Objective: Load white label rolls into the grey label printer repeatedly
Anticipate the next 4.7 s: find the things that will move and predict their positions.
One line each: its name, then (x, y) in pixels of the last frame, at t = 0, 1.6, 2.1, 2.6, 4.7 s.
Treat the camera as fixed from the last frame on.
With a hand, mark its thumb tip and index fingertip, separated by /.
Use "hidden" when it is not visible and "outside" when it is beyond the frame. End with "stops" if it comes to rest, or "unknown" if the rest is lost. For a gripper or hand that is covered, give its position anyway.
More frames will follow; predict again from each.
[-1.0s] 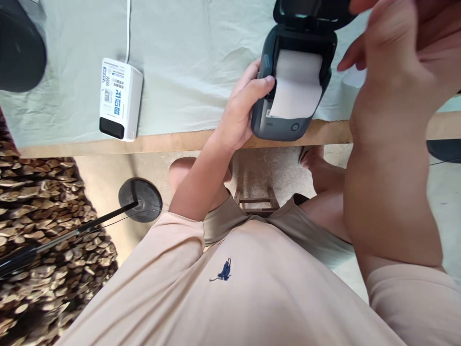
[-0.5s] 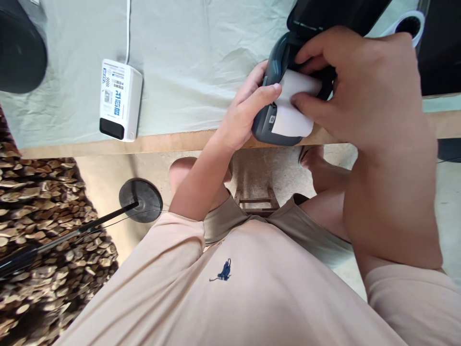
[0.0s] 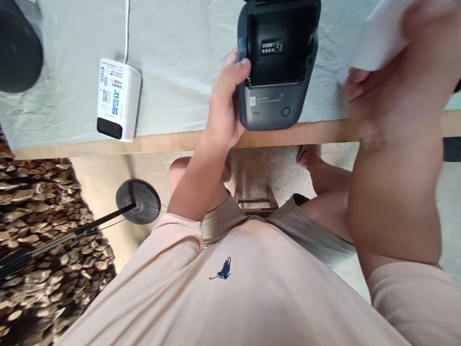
grey label printer: (276, 69) (268, 73) (270, 73) (271, 74) (266, 66)
white label roll with wide core: hidden hidden hidden (330, 31) (269, 85)
left hand: (251, 59)/(273, 47) (245, 66)/(258, 52) (245, 68)/(256, 56) (250, 70)/(260, 53) (247, 103)/(252, 46)

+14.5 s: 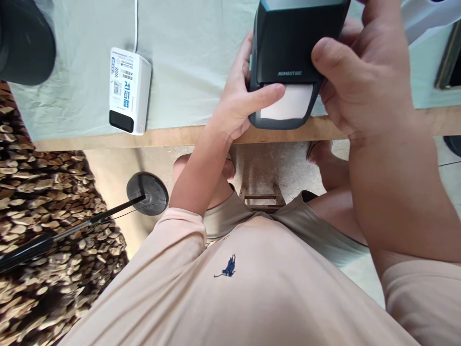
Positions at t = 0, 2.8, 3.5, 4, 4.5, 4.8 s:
grey label printer: (292, 60) (292, 60) (291, 60) (291, 61) (293, 64) (288, 69)
white label roll with narrow core: (287, 101) (378, 14) (354, 39) (354, 39) (354, 39) hidden
white label roll with wide core: (426, 17) hidden hidden hidden hidden (304, 52)
left hand: (264, 74)/(293, 17) (266, 38)/(302, 23) (266, 35)/(305, 24) (268, 41)/(296, 17) (277, 45)/outside (268, 54)/(284, 37)
right hand: (329, 45)/outside outside unknown

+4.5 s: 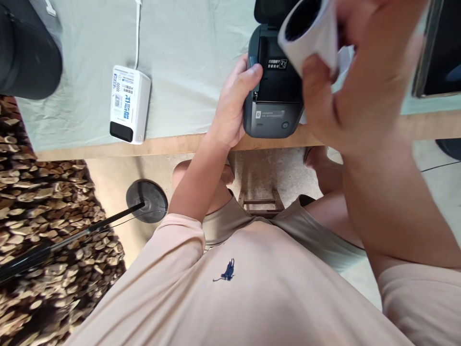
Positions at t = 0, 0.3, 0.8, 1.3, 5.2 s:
grey label printer: (276, 81) (274, 84) (267, 66) (268, 67) (279, 76)
white label roll with wide core: hidden (285, 70) (263, 65) (267, 73) hidden
left hand: (260, 65)/(276, 23) (254, 72)/(269, 56) (241, 54)/(272, 36) (265, 86)/(270, 52) (260, 70)/(283, 45)

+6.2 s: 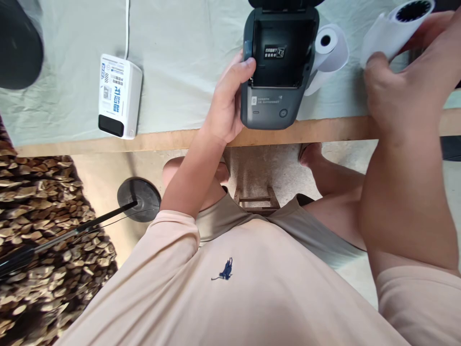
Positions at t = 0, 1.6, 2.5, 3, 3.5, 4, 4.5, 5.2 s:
grey label printer: (277, 69) (276, 74) (275, 83) (277, 76) (275, 75) (275, 78) (271, 67) (274, 64)
white label roll with narrow core: (326, 54) hidden (286, 57) (298, 45) (314, 29) (287, 60) (268, 67) (275, 72)
white label roll with wide core: (395, 31) hidden (403, 34) stops
left hand: (253, 56)/(277, 32) (260, 64)/(271, 51) (265, 65)/(279, 51) (263, 66)/(277, 54) (259, 66)/(278, 48) (263, 65)/(275, 57) (263, 67)/(267, 56) (273, 88)/(275, 45)

